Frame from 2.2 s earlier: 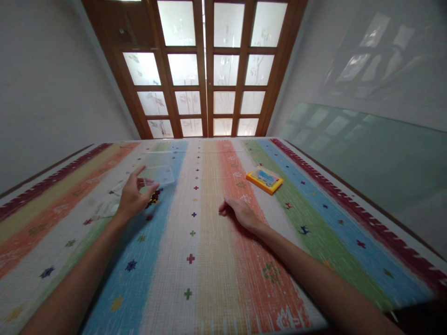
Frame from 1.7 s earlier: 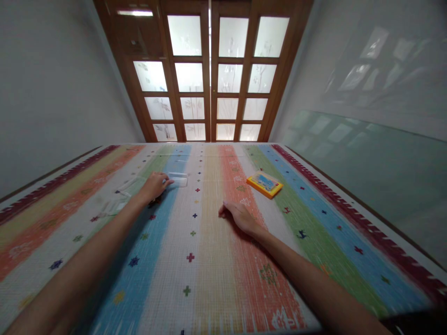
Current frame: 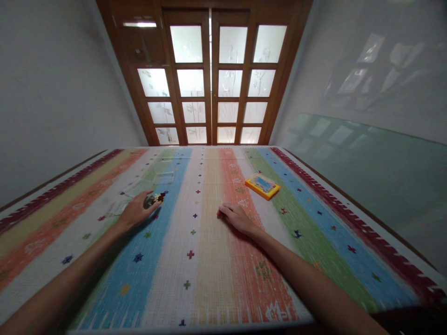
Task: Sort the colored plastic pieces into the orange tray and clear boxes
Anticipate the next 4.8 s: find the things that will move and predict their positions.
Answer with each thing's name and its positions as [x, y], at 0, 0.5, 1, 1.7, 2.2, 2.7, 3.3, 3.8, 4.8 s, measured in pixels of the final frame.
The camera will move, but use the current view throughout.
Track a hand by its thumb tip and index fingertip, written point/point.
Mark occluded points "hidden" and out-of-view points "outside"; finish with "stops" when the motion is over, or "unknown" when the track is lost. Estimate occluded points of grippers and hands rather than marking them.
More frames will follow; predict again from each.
clear plastic hinged box: [263, 183] [263, 183] [263, 183] [263, 183] [259, 183] [221, 206] [220, 212] [219, 211] [202, 218]
bunch of small blue plastic pieces: [263, 184] [263, 184] [263, 184] [262, 183] [260, 183] [223, 205] [221, 211] [221, 210] [204, 219]
left hand: [158, 202]/[155, 195] [169, 196]/[169, 195] [167, 198]/[168, 194] [166, 199]/[166, 193] [166, 197]/[162, 200] [165, 197]/[165, 197] unknown
right hand: [219, 208]/[220, 219] [218, 209]/[220, 219] [219, 211]/[220, 221] [246, 188]/[245, 192] [256, 184]/[262, 182] [224, 212]/[224, 203] [223, 221]/[220, 209] [222, 221]/[219, 208] [210, 227]/[203, 216]

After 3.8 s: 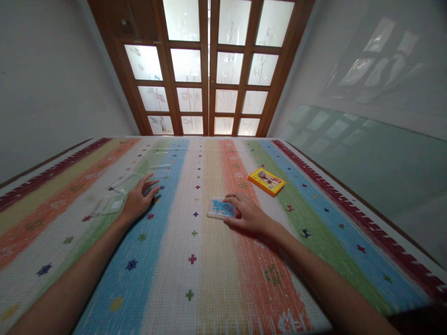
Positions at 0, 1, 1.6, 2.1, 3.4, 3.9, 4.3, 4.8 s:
clear plastic hinged box: [222, 208] [204, 217] [203, 217] [213, 220] [139, 177] [143, 183] [149, 185] [155, 185]
bunch of small blue plastic pieces: [223, 207] [206, 217] [204, 217] [213, 222] [142, 183] [143, 189] [154, 196] [154, 196]
left hand: [157, 186]/[155, 176] [210, 229]/[204, 202] [209, 230]/[200, 208] [210, 235]/[204, 201] [140, 189]/[138, 171] [141, 195]/[144, 178] [144, 196]/[147, 182] [143, 198]/[150, 186]
right hand: [225, 220]/[222, 206] [213, 227]/[204, 214] [213, 227]/[205, 215] [221, 212]/[215, 213] [224, 202]/[223, 210] stops

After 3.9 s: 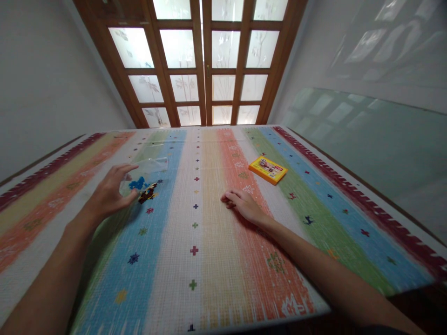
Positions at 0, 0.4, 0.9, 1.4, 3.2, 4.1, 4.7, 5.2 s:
clear plastic hinged box: [138, 178] [145, 180] [151, 179] [136, 170] hidden [181, 162] stops
pile of small mixed-color plastic pieces: [147, 194] [147, 194] [147, 194] [147, 194] [147, 194] [153, 191] [159, 185] [162, 190]
bunch of small blue plastic pieces: [137, 183] [150, 190] [150, 190] [150, 190] [150, 190] hidden hidden hidden
left hand: [138, 190]/[139, 172] [141, 191]/[143, 176] [140, 193]/[146, 180] [143, 181]/[132, 162] unknown

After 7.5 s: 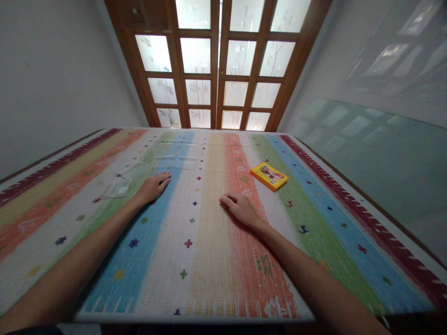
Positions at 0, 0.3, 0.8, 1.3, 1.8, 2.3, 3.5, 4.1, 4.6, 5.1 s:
left hand: [170, 180]/[174, 178] [167, 181]/[171, 176] [166, 181]/[168, 178] [166, 181]/[171, 176] [168, 181]/[171, 179] [163, 181]/[166, 177] [168, 182]/[168, 175] [169, 183]/[169, 175] [168, 183]/[170, 179] [167, 183]/[166, 170]

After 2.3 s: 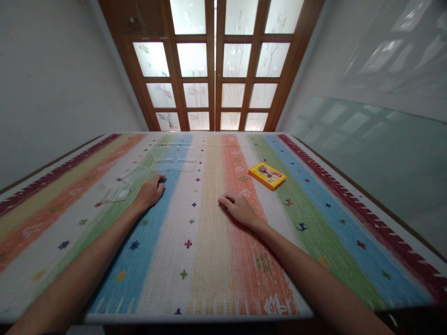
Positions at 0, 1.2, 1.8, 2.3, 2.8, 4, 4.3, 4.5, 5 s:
left hand: [163, 183]/[166, 180] [168, 185]/[168, 177] [169, 186]/[169, 177] [168, 185]/[170, 181] [167, 185]/[166, 172] [168, 187]/[165, 176] stops

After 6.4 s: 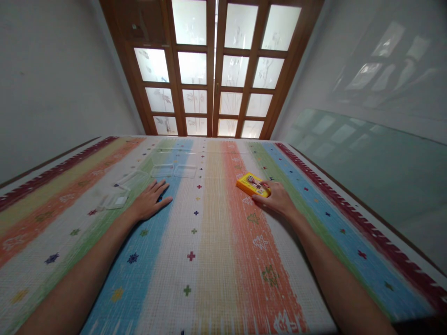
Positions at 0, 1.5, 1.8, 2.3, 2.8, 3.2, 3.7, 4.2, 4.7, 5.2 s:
orange hinged case with picture label: [254, 186] [218, 219] [214, 219] [166, 175] [138, 170] [135, 170] [125, 168] [125, 164] [130, 165] [131, 165]
left hand: [170, 199]/[168, 186] [201, 213]/[206, 205] [201, 213]/[205, 204] [152, 177]/[151, 168] [128, 173]/[124, 162] [126, 172]/[119, 162] [112, 176]/[108, 162] [114, 175]/[107, 159] [118, 175]/[113, 161] [119, 175]/[115, 161]
right hand: [253, 195]/[258, 186] [230, 197]/[224, 197] [229, 195]/[224, 199] [230, 195]/[224, 205] [228, 199]/[225, 207] stops

